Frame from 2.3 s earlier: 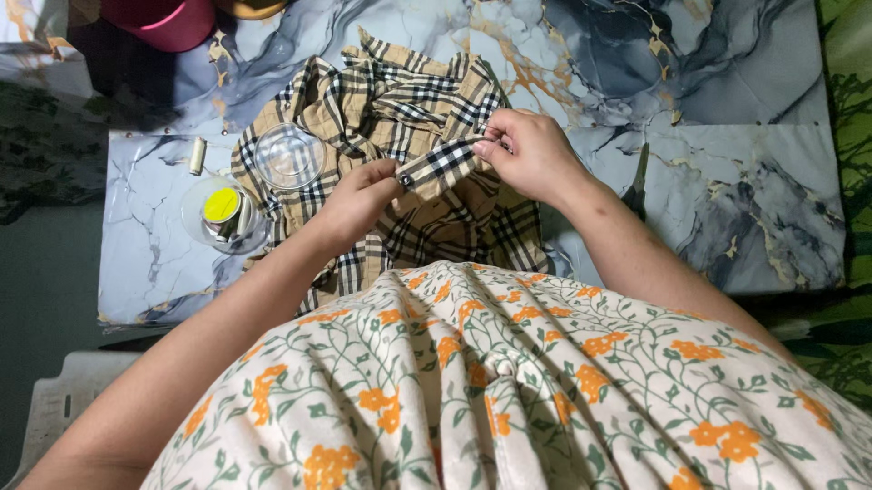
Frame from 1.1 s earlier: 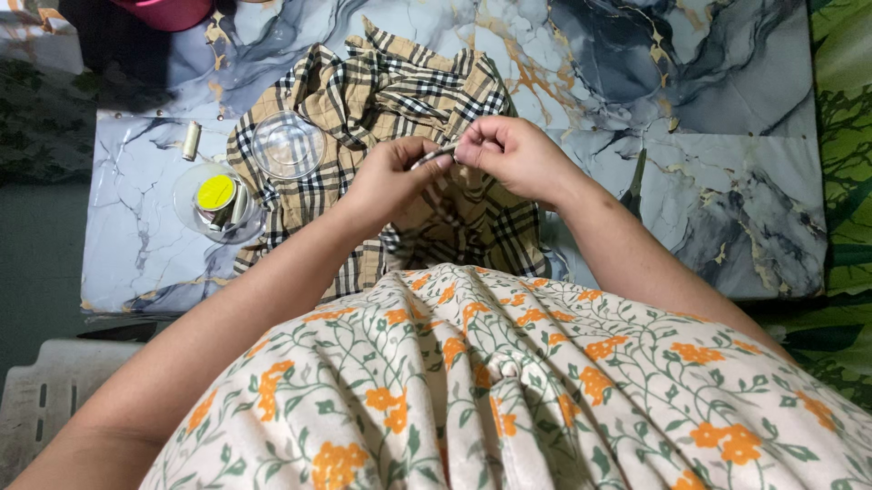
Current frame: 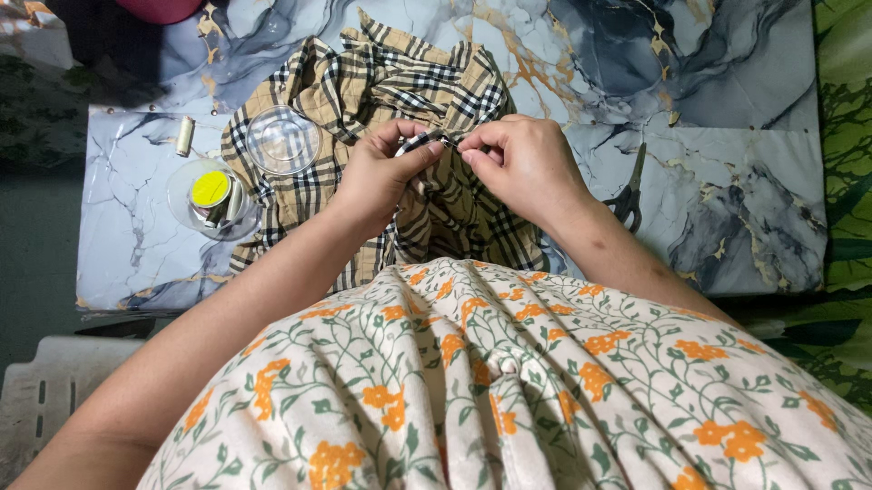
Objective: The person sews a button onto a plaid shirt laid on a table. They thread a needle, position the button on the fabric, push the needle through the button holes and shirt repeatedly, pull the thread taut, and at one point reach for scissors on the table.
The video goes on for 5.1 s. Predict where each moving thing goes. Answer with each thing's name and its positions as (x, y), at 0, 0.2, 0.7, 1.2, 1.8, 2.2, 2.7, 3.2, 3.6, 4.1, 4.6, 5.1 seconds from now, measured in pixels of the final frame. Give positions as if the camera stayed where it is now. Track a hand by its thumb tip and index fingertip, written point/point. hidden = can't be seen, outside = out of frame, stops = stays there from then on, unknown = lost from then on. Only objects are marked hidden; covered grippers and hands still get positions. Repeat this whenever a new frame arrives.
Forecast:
beige plaid shirt: (388, 161) (389, 158) (390, 155) (388, 159) (387, 161) (386, 159) (402, 166) (416, 172) (403, 165) (396, 162) (415, 170) (432, 168)
black-handled scissors: (629, 195) (629, 195) (629, 195) (629, 195) (629, 195) (629, 195) (629, 195) (629, 195) (629, 195) (629, 195) (629, 195) (664, 202)
sewing needle with white thread: (454, 147) (454, 148) (458, 146) (455, 155) (451, 153) (444, 154) (463, 139) (569, 86) (660, 100) hidden hidden hidden
left hand: (434, 149)/(429, 138) (437, 150)/(433, 136) (428, 138)/(429, 136) (424, 139)/(427, 138) (426, 140)/(427, 145) (433, 149)/(437, 157) (466, 165)/(462, 164) (413, 172)/(410, 172) (338, 185)/(330, 188) (356, 188)/(362, 186) (396, 206)/(382, 210) (411, 184)/(412, 179)
right hand: (467, 155)/(467, 146) (466, 158)/(467, 149) (471, 153)/(468, 142) (467, 161)/(463, 151) (462, 158)/(460, 152) (450, 153)/(462, 150) (468, 134)/(468, 136) (572, 83)/(574, 85) (664, 100)/(666, 100) (610, 87)/(600, 77) (573, 110)/(577, 80) (633, 209)/(656, 214)

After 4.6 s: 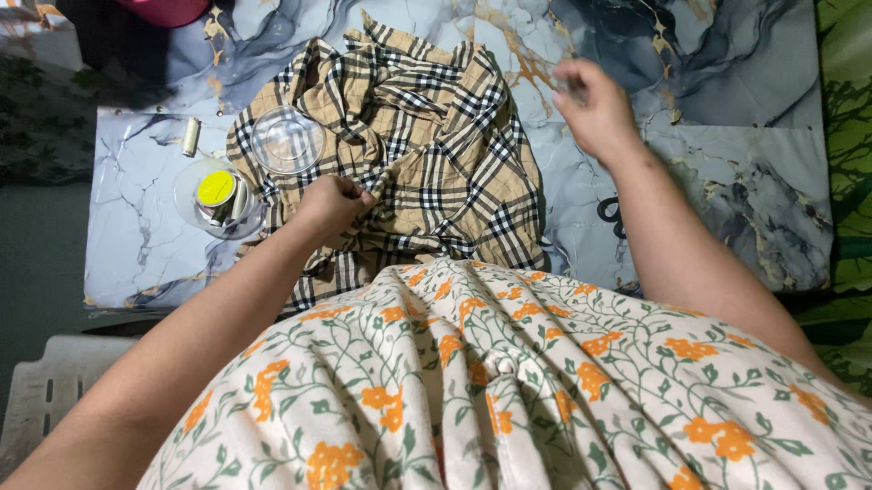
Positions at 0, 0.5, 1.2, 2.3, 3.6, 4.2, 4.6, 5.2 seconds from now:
beige plaid shirt: (392, 162) (412, 157) (402, 153) (400, 152) (396, 160) (391, 170) stops
black-handled scissors: (614, 211) (654, 190) (552, 154) (455, 182) (459, 211) (479, 182) (639, 177) (644, 185)
left hand: (374, 199)/(360, 203) (385, 176)/(388, 171) (373, 175)/(368, 176) (390, 133)/(397, 142) (407, 160)/(422, 163) (427, 183)/(426, 189) (399, 144)/(398, 150) (441, 135)/(441, 137)
right hand: (549, 95)/(552, 63) (619, 200)/(643, 204) (545, 193)/(539, 176) (484, 218)/(493, 206) (464, 239)/(466, 241) (472, 217)/(465, 216) (616, 195)/(625, 202) (450, 137)/(430, 120)

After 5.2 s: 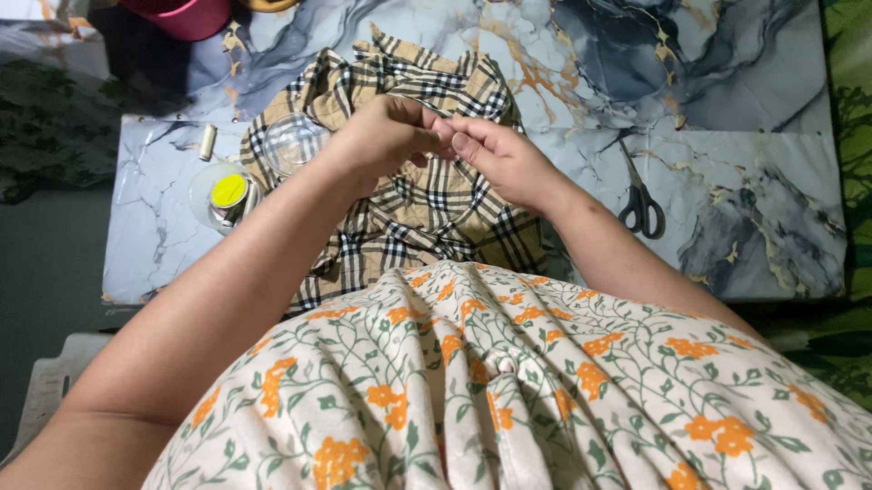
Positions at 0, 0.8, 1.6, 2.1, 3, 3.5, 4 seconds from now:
sewing needle with white thread: (444, 127) (432, 128) (450, 130) (467, 129) (496, 147) (484, 142) (459, 144)
left hand: (445, 139)/(445, 141) (417, 87)/(432, 84) (429, 132)/(426, 126) (442, 148)/(402, 144) (411, 131)/(397, 106) (417, 170)/(421, 139) (454, 156)/(455, 159)
right hand: (453, 140)/(436, 125) (439, 131)/(435, 144) (469, 119)/(460, 135) (488, 115)/(478, 132) (515, 137)/(507, 151) (504, 138)/(498, 151) (473, 136)/(470, 143)

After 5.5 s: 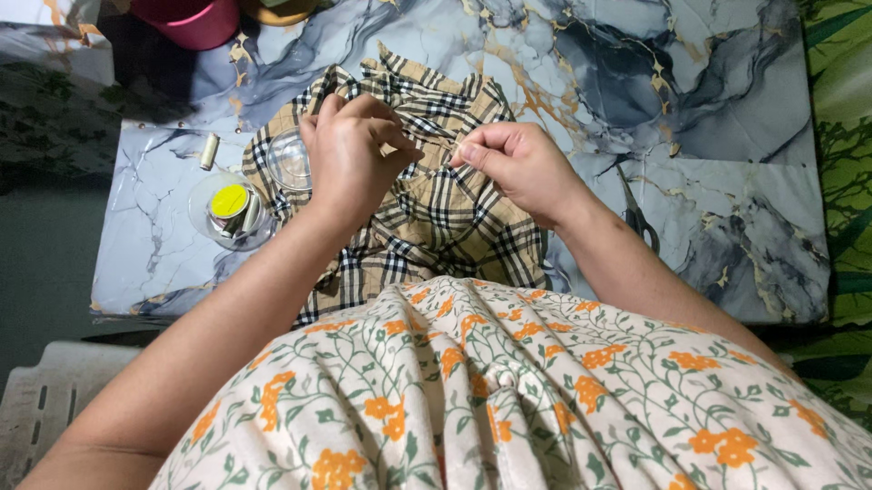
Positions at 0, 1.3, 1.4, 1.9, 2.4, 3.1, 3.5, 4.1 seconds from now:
sewing needle with white thread: (450, 162) (464, 149) (465, 146) (470, 139) (472, 138) (490, 129) (481, 139) (486, 133)
left hand: (412, 156)/(409, 147) (406, 151)/(405, 148) (406, 151)/(405, 146) (397, 146)/(399, 144) (402, 150)/(404, 148) (390, 139)/(392, 144) (366, 105)/(370, 115) (407, 134)/(414, 139)
right hand: (462, 150)/(453, 163) (478, 140)/(471, 153) (479, 136)/(472, 151) (489, 127)/(481, 142) (491, 127)/(480, 142) (508, 119)/(501, 131) (498, 130)/(491, 145) (502, 125)/(495, 138)

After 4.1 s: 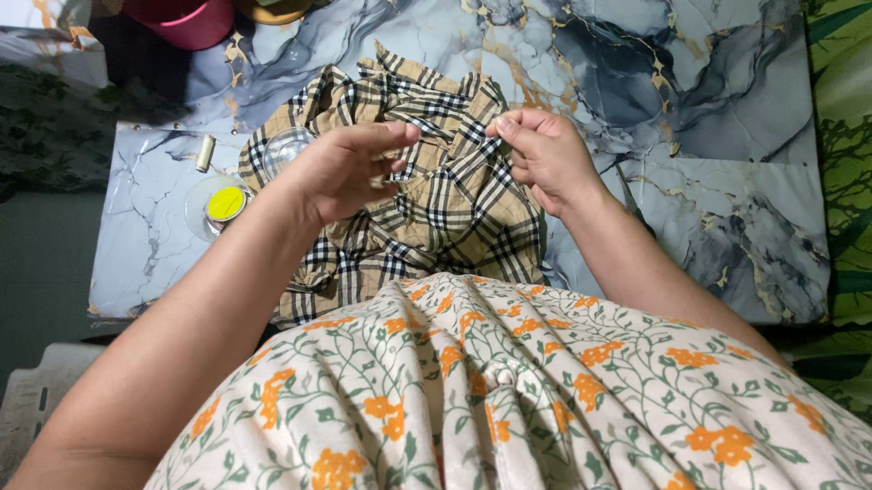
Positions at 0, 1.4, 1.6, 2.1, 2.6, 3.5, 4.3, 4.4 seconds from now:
sewing needle with white thread: (485, 131) (444, 164) (446, 160) (454, 155) (464, 148) (501, 175) (560, 168) (563, 165)
left hand: (406, 132)/(413, 137) (401, 156)/(399, 156) (399, 160)/(396, 157) (393, 163)/(387, 157) (388, 163)/(392, 155) (286, 130)/(286, 127) (227, 152)/(225, 159) (226, 154)/(225, 161)
right hand: (501, 122)/(494, 136) (460, 155)/(451, 168) (462, 149)/(454, 162) (471, 144)/(463, 157) (483, 136)/(472, 150) (509, 170)/(503, 182) (557, 164)/(559, 170) (560, 159)/(564, 166)

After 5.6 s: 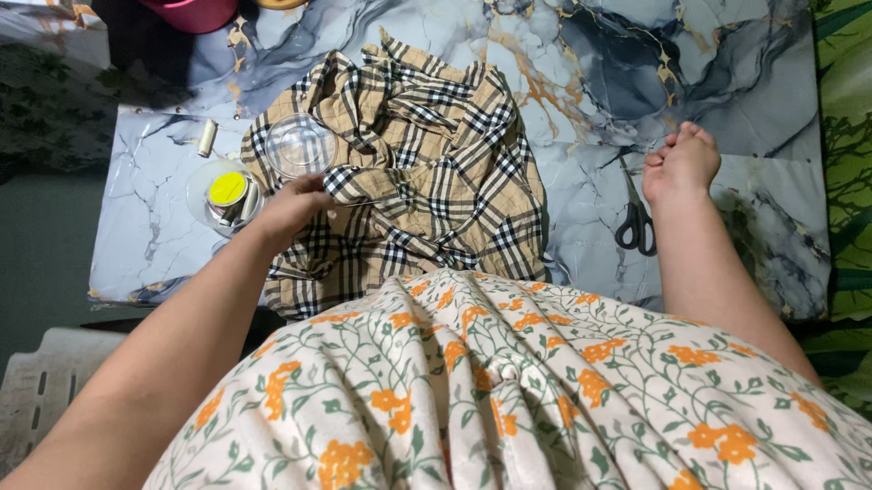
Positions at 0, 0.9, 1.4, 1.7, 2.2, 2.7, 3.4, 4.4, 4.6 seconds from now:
sewing needle with white thread: (666, 133) hidden hidden hidden (458, 153) (456, 156) (453, 151) (454, 136) (447, 139)
left hand: (341, 197)/(331, 176) (451, 177)/(443, 185) (339, 98)/(344, 98) (392, 119)/(397, 117) (431, 146)/(430, 135) (434, 152)/(430, 136) (437, 156)/(436, 134) (436, 167)/(437, 156) (435, 170)/(441, 158)
right hand: (691, 110)/(691, 109) (480, 144)/(478, 144) (566, 230)/(590, 228) (544, 182)/(550, 188) (469, 157)/(467, 149) (466, 162)/(465, 155) (468, 162)/(468, 153) (463, 146)/(462, 130) (455, 149)/(456, 138)

